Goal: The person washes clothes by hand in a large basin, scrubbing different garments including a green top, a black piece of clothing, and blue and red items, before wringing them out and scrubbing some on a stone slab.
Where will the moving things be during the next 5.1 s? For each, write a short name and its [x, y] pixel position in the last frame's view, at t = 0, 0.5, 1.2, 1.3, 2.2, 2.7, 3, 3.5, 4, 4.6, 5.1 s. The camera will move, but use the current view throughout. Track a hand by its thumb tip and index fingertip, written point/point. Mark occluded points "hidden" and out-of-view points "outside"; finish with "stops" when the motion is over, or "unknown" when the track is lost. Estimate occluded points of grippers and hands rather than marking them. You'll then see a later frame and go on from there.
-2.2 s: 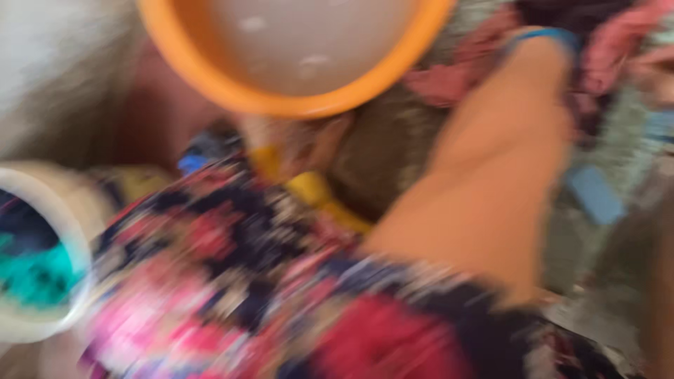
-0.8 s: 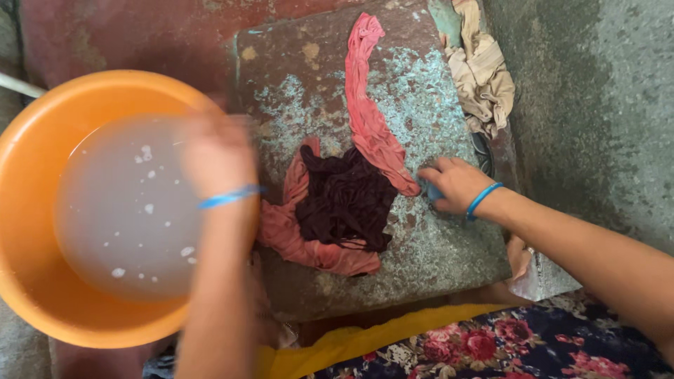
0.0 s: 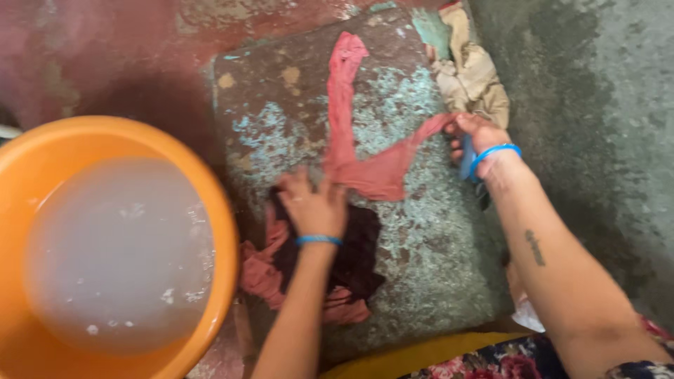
small pink cloth: [363, 168] [380, 71] [382, 183] [360, 147] [378, 137] [377, 165] [349, 109] [346, 134] [340, 137] hidden hidden
blue soap bar: [468, 158] [443, 167] [359, 129] [361, 187] hidden hidden [415, 231] stops
left hand: [345, 186]/[328, 164] outside/[326, 5] [401, 244]/[402, 233] [403, 248]/[404, 237] [405, 166]/[398, 158] [350, 171]/[316, 148] [363, 142]/[352, 115] [341, 126]/[328, 109] [331, 133]/[322, 117] [339, 161]/[328, 140] [335, 178]/[320, 154]
right hand: [458, 113]/[451, 116] [443, 127]/[428, 135] [348, 146]/[349, 113] [354, 187]/[349, 155] [407, 197]/[414, 164] [401, 252]/[401, 203] [356, 150]/[356, 118] [348, 138]/[347, 108] [337, 149]/[333, 118] [339, 176]/[329, 144] [343, 201]/[337, 169]

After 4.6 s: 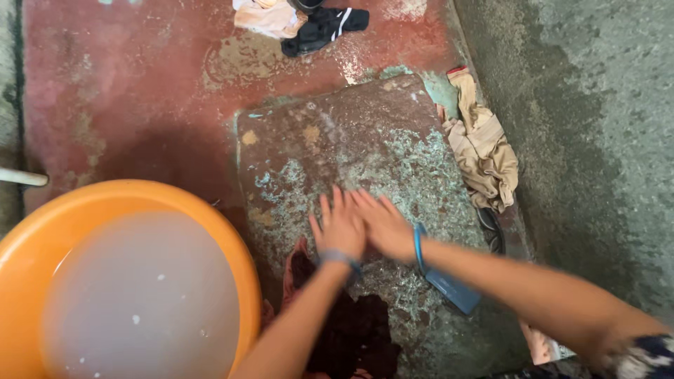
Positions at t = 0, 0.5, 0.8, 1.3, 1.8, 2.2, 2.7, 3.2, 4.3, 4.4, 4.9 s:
small pink cloth: hidden hidden hidden hidden hidden hidden hidden hidden [345, 209] [340, 206] [290, 190]
left hand: [356, 203]/[344, 181] [352, 219]/[336, 195] [331, 169]/[314, 153] [343, 191]/[325, 165] [349, 190]/[334, 163] [331, 157]/[311, 137] [345, 154]/[323, 135] [341, 153]/[315, 135] [320, 190]/[299, 170] [238, 212]/[204, 201] [227, 182]/[232, 165]
right hand: [356, 218]/[346, 186] [360, 243]/[354, 210] [343, 194]/[337, 164] [337, 189]/[329, 167] [349, 191]/[349, 161] [334, 156]/[333, 136] [342, 154]/[339, 128] [337, 137]/[342, 111] [355, 201]/[355, 189] [355, 211]/[355, 200] [318, 174]/[316, 151]

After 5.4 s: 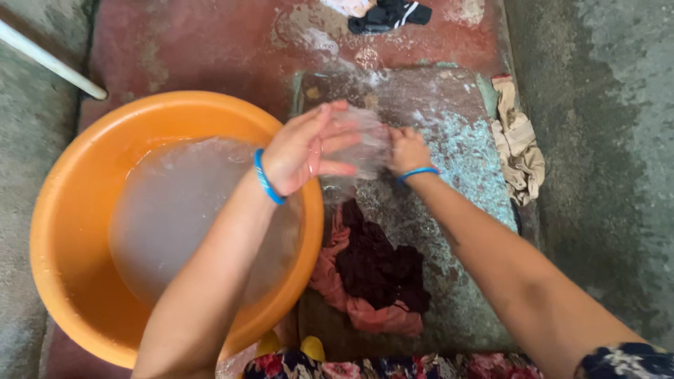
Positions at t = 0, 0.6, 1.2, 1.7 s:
small pink cloth: [371, 147] [385, 145] [354, 154] hidden
left hand: [306, 120]/[325, 112] [268, 105]/[278, 98] [364, 90]/[350, 71] [403, 163]/[397, 156]
right hand: [387, 156]/[385, 136] [362, 157]/[365, 139] [387, 149]/[385, 146] [408, 170]/[410, 149]

